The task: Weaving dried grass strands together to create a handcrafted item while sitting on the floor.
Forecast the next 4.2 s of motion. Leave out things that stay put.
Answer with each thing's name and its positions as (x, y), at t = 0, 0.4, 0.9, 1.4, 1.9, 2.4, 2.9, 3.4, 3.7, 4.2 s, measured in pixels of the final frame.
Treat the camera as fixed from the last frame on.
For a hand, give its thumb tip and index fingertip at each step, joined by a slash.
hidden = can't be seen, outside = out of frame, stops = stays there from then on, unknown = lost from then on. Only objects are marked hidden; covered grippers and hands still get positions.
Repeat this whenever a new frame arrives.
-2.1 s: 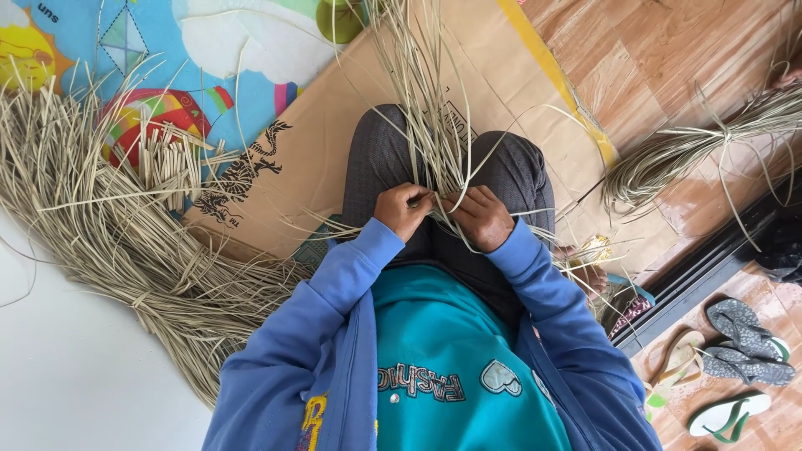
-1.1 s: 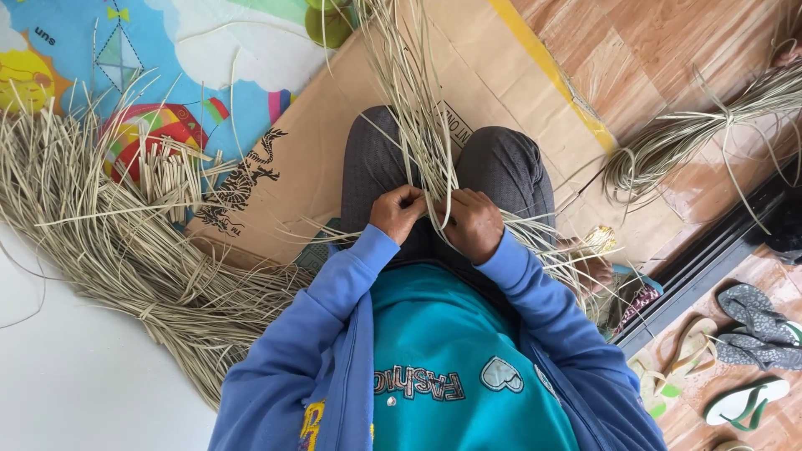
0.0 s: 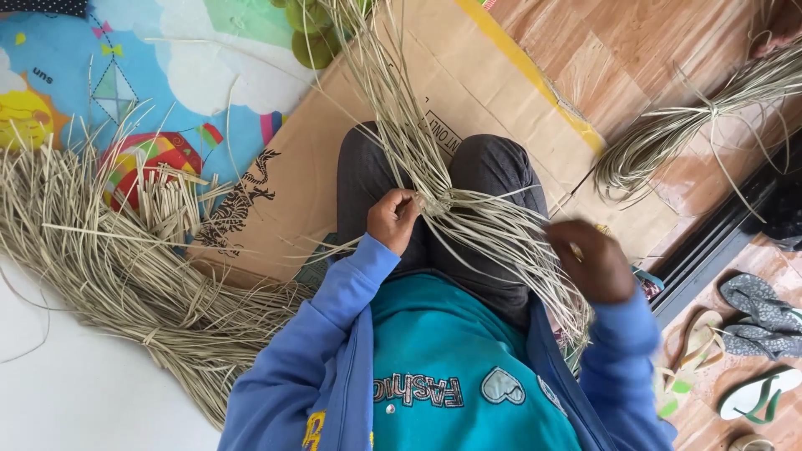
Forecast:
left hand: (416, 201)/(418, 202) (412, 197)/(410, 201) (345, 38)/(341, 55) (392, 198)/(391, 198) (401, 200)/(400, 201) (400, 202)/(402, 203) (411, 210)/(406, 216) (420, 221)/(411, 212) (419, 211)/(410, 221) (418, 222)/(410, 210)
right hand: (547, 244)/(535, 236) (424, 233)/(429, 171) (437, 216)/(427, 205) (433, 216)/(425, 199) (437, 216)/(425, 203) (433, 234)/(422, 208) (441, 245)/(433, 224) (440, 248)/(427, 228) (436, 250)/(425, 230) (433, 250)/(425, 231)

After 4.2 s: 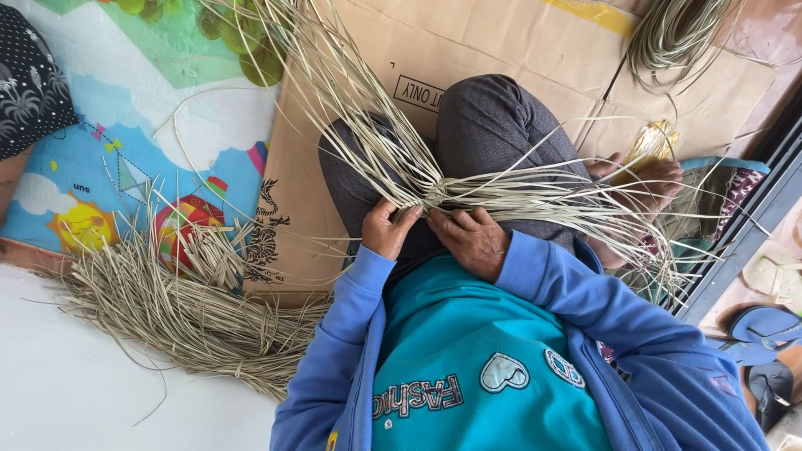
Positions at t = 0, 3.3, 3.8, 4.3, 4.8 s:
partly woven grass piece: (432, 194) (432, 179) (431, 173) (422, 199) (427, 175)
left hand: (423, 209)/(414, 197) (407, 179)/(407, 180) (406, 192)/(407, 191) (409, 191)/(412, 193) (405, 173)/(405, 171)

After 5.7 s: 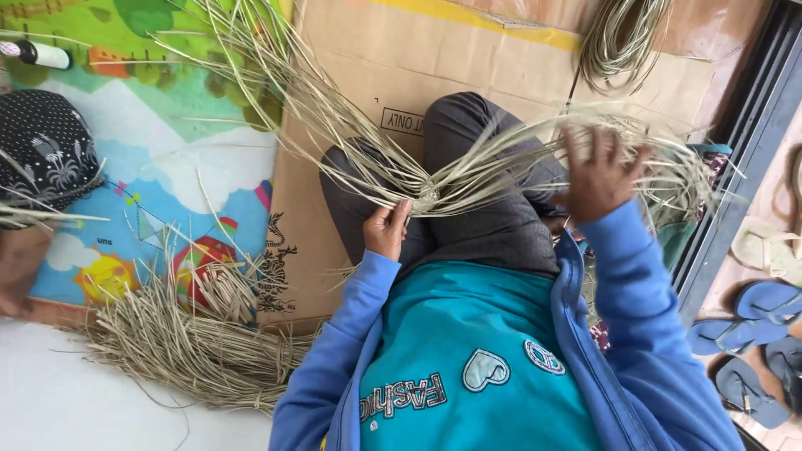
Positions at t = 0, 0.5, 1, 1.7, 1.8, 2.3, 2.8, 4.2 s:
left hand: (408, 205)/(408, 214) (417, 205)/(408, 224) (422, 210)/(417, 220) (424, 210)/(420, 204) (424, 210)/(421, 204) (427, 209)/(423, 205) (423, 216)/(415, 213) (398, 214)/(403, 212)
right hand: (562, 174)/(559, 121) (435, 227)/(428, 208) (435, 231)/(428, 207) (433, 224)/(425, 195) (433, 224)/(423, 195) (431, 221)/(417, 197) (433, 220)/(417, 198) (427, 219)/(404, 204)

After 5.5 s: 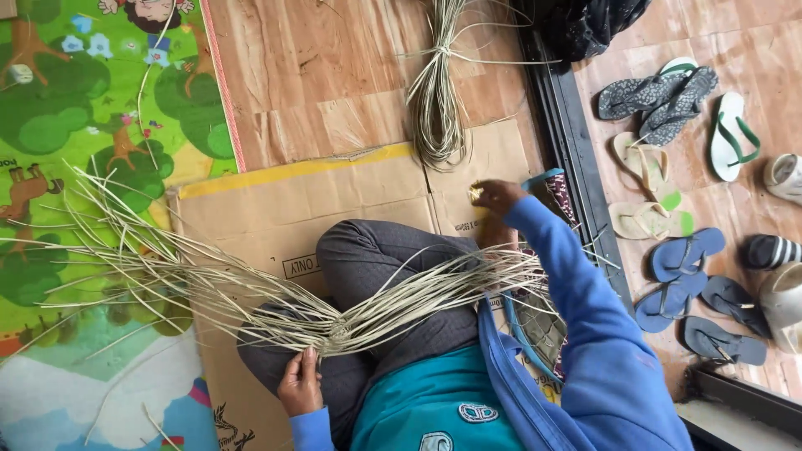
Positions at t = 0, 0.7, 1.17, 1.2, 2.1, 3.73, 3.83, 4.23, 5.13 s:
partly woven grass piece: (336, 336) (333, 339) (338, 315) stops
small tied hank of dried grass: (440, 73) (446, 68) (461, 57) (456, 55) (436, 53) (439, 49) (447, 49) stops
single long grass strand: hidden hidden hidden hidden hidden hidden hidden (306, 378) (290, 322)
left hand: (308, 351)/(312, 350) (280, 366)/(295, 363) (293, 361)/(275, 361) (310, 359)/(297, 355) (364, 338)/(367, 327) unknown
right hand: (478, 206)/(473, 190) (444, 166)/(447, 166) (428, 238)/(427, 240) (421, 256)/(420, 257) (407, 222)/(395, 214) (403, 173)/(400, 150) (414, 172)/(413, 150) (349, 371)/(296, 374) (340, 246)/(333, 252)

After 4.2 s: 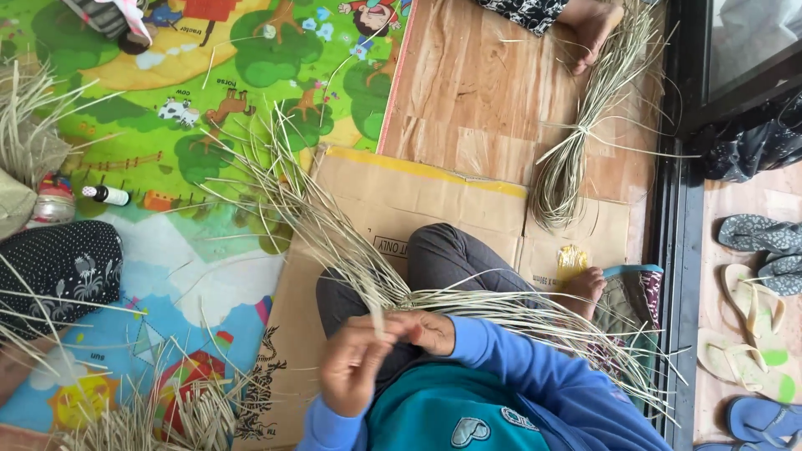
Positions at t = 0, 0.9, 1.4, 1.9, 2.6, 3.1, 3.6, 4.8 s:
partly woven grass piece: (403, 301) (403, 301) (403, 301) (403, 301) (403, 301) (403, 301) (403, 301) (383, 297)
single long grass strand: (380, 323) (369, 286) (324, 294) (317, 305) (342, 309) (354, 263) (334, 264) (357, 288)
left hand: (382, 342)/(382, 338) (309, 324)/(317, 322) (117, 388)/(130, 393) (129, 399)/(146, 398) (141, 412)/(149, 403) (295, 318)/(290, 311) (359, 300)/(345, 288) (316, 300)/(322, 296)
right hand: (416, 333)/(365, 323) (431, 246)/(422, 249) (464, 227)/(459, 221) (497, 219)/(491, 214) (538, 206)/(536, 200) (450, 226)/(460, 198) (348, 302)/(339, 297) (370, 295)/(372, 298)

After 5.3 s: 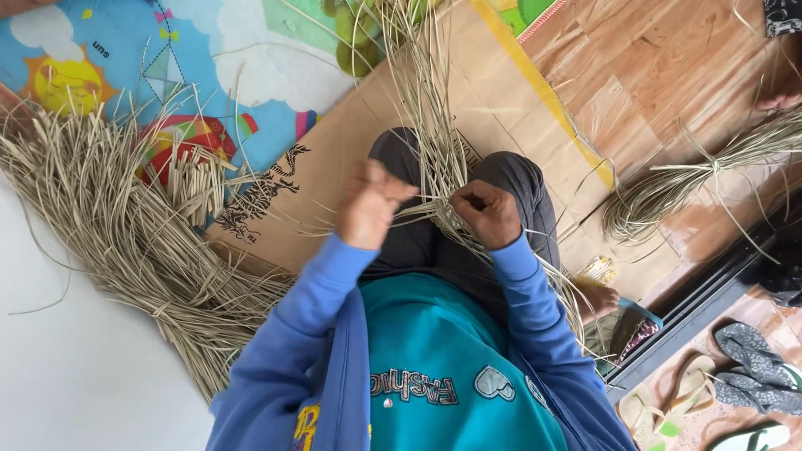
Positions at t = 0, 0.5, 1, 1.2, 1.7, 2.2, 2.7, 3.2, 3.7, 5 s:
single long grass strand: (429, 197) (390, 183) (354, 204) (341, 219) (341, 222) hidden hidden hidden hidden hidden
left hand: (375, 178)/(371, 178) (380, 187)/(374, 188) (429, 202)/(431, 203) (431, 205)/(431, 206) (430, 209)/(431, 207) (428, 214)/(431, 212) (430, 211)/(435, 211) (432, 212)/(433, 211) (429, 214)/(429, 211) (438, 214)/(432, 216)
right hand: (456, 204)/(450, 202) (451, 200)/(449, 201) (451, 202)/(450, 202) (452, 202)/(453, 203) (451, 204)/(449, 203) (448, 220)/(448, 211) (437, 212)/(439, 212) (443, 219)/(438, 219) (435, 195)/(444, 197) (620, 296)/(602, 265)

